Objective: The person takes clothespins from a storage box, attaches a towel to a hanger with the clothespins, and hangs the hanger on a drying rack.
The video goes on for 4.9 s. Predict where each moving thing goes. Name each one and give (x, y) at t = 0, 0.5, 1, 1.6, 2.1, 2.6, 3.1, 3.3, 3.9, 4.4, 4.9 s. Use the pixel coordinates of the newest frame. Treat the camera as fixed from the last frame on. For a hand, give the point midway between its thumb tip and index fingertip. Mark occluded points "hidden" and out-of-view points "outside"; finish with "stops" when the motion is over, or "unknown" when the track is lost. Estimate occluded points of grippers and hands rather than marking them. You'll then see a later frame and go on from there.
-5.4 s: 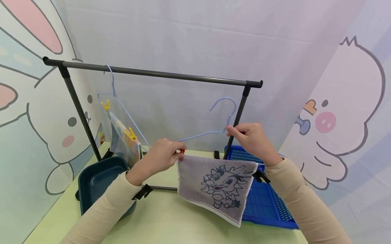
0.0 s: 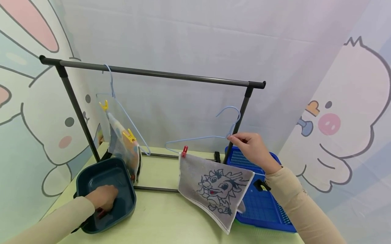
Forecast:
light blue wire hanger: (225, 138) (225, 139) (226, 139) (226, 138) (224, 137) (222, 136) (217, 136) (215, 137) (212, 138) stops
gray towel with dragon print: (214, 189) (214, 190) (214, 190) (212, 190) (211, 187) (208, 185) (204, 185) (203, 184) (200, 184) stops
red clothespin: (185, 151) (184, 153) (184, 152) (183, 151) (182, 149) (178, 148) (174, 148) (171, 150) (168, 151) stops
red clothespin: hidden hidden (116, 185) (131, 177) (151, 181) (173, 180) (192, 177) (195, 174) (201, 164) (206, 161) (210, 165)
right hand: (230, 140) (230, 141) (230, 141) (229, 140) (229, 139) (226, 139) (221, 139) (219, 139) (215, 140) stops

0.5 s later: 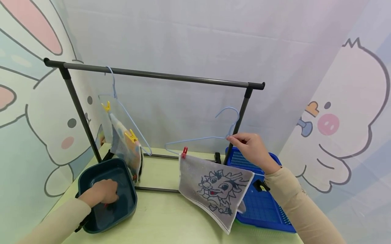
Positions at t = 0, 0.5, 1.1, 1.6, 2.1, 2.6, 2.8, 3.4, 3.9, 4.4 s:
light blue wire hanger: (225, 139) (225, 139) (226, 138) (224, 137) (222, 136) (217, 136) (215, 137) (212, 138) stops
gray towel with dragon print: (214, 189) (214, 190) (213, 189) (211, 186) (208, 184) (205, 184) (203, 183) (200, 183) stops
red clothespin: (185, 152) (185, 152) (183, 151) (183, 149) (179, 148) (174, 148) (172, 150) (169, 150) stops
red clothespin: hidden (117, 185) (133, 177) (152, 181) (174, 180) (192, 177) (196, 173) (201, 164) (207, 161) (210, 165)
right hand: (229, 141) (230, 141) (229, 140) (229, 139) (226, 139) (221, 139) (219, 139) (215, 140) stops

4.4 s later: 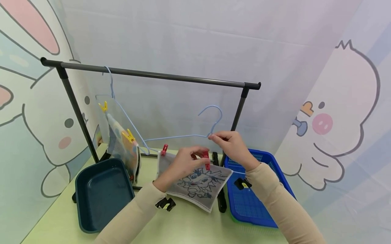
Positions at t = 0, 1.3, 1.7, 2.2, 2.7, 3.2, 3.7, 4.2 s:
red clothespin: (207, 163) (214, 164) (216, 165) (217, 166) (219, 165) (220, 166) (220, 165) (224, 166)
left hand: (211, 158) (218, 165) (222, 166) (224, 167) (226, 169) (228, 171) (228, 170) (218, 164)

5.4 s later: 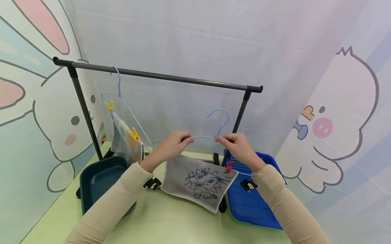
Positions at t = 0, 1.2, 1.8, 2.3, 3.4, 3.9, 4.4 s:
light blue wire hanger: (214, 139) (211, 125) (214, 114) (212, 105) (207, 104) (203, 108) hidden
gray towel with dragon print: (199, 182) (201, 176) (199, 166) (199, 157) (198, 155) (197, 158) hidden
red clothespin: (229, 167) (228, 157) (229, 148) (227, 138) (222, 136) (220, 138) hidden
left hand: (192, 143) (191, 128) (194, 114) (193, 106) (190, 105) (187, 110) unknown
right hand: (217, 141) (231, 139) (234, 129) (238, 124) (234, 123) (231, 127) unknown

